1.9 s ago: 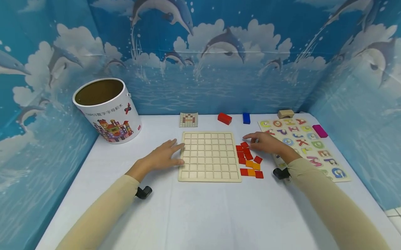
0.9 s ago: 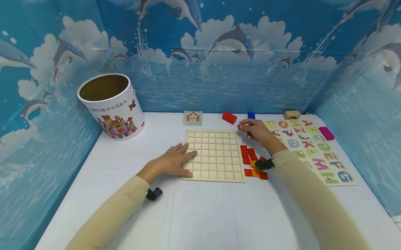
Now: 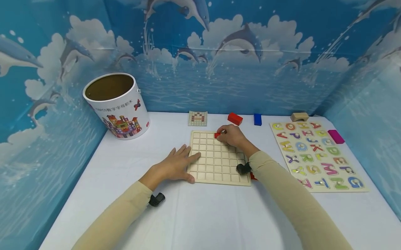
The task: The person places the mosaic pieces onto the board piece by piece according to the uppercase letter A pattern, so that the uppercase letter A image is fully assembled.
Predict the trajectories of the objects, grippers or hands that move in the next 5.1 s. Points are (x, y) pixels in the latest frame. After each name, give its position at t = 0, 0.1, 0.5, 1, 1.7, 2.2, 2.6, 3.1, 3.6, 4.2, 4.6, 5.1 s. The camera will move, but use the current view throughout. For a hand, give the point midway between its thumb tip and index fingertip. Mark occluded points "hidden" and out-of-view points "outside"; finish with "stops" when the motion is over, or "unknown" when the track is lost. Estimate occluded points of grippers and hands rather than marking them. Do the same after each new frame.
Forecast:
red square tile: (269, 163) (269, 163) (269, 163) (269, 163) (269, 159) (269, 150) (246, 136) (212, 140) stops
right hand: (223, 135) (223, 135) (247, 129) (273, 158) (274, 160) (273, 148) (253, 135) (218, 139) (218, 140) (265, 146) (263, 150) (266, 150)

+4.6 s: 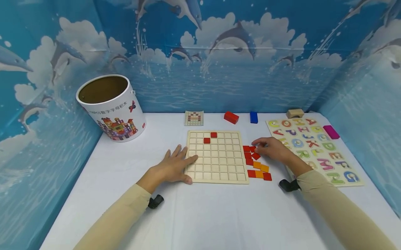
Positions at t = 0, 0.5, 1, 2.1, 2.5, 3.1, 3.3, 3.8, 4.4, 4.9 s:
red square tile: (253, 149) (256, 148) (251, 140) (200, 147) stops
red square tile: (246, 149) (246, 149) (246, 149) (246, 149) (246, 149) (246, 149) (246, 149) (250, 148) (222, 142) (200, 152)
right hand: (259, 147) (262, 147) (256, 139) (207, 146) (248, 140) (255, 148) (253, 149) (256, 145) (229, 139) (207, 153)

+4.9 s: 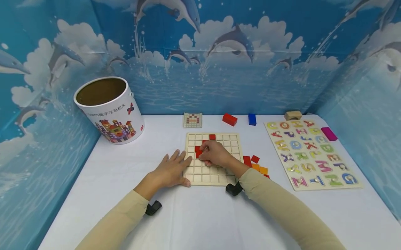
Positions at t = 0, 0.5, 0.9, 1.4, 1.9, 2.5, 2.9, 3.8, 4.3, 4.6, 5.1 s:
red square tile: (255, 159) (255, 159) (255, 159) (254, 158) (257, 155) (253, 141) (220, 147) (198, 162) stops
right hand: (206, 155) (222, 147) (258, 149) (259, 157) (260, 155) (257, 140) (227, 146) (207, 161) (255, 150) (255, 155) (252, 158)

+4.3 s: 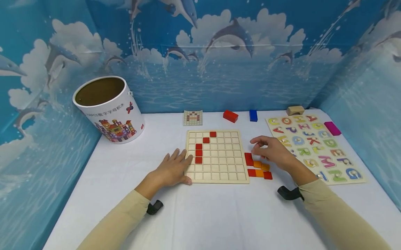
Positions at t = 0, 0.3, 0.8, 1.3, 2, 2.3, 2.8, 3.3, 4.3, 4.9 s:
red square tile: (248, 156) (248, 156) (248, 156) (251, 143) (221, 139) stops
right hand: (256, 147) (256, 152) (253, 155) (256, 140) (228, 139) (228, 139) (261, 146) (275, 175) (273, 179) (273, 181)

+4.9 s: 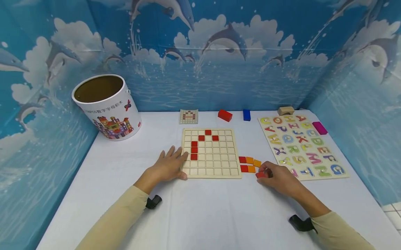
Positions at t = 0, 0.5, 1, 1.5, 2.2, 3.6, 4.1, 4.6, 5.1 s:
red square tile: (261, 175) (240, 145) (223, 144) stops
red square tile: (242, 160) (242, 160) (242, 160) (242, 160) (242, 159) (225, 148) stops
right hand: (264, 177) (247, 145) (230, 145) (231, 142) (247, 158) (232, 148) (233, 148) (249, 165) (252, 171)

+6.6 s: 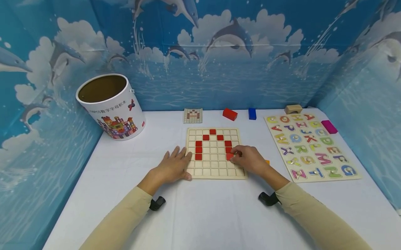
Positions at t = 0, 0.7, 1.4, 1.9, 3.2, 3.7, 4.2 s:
orange square tile: (267, 162) (267, 162) (267, 162) (267, 164) (207, 149) stops
right hand: (237, 157) (240, 157) (270, 160) (269, 164) (213, 150) (228, 145) (265, 157)

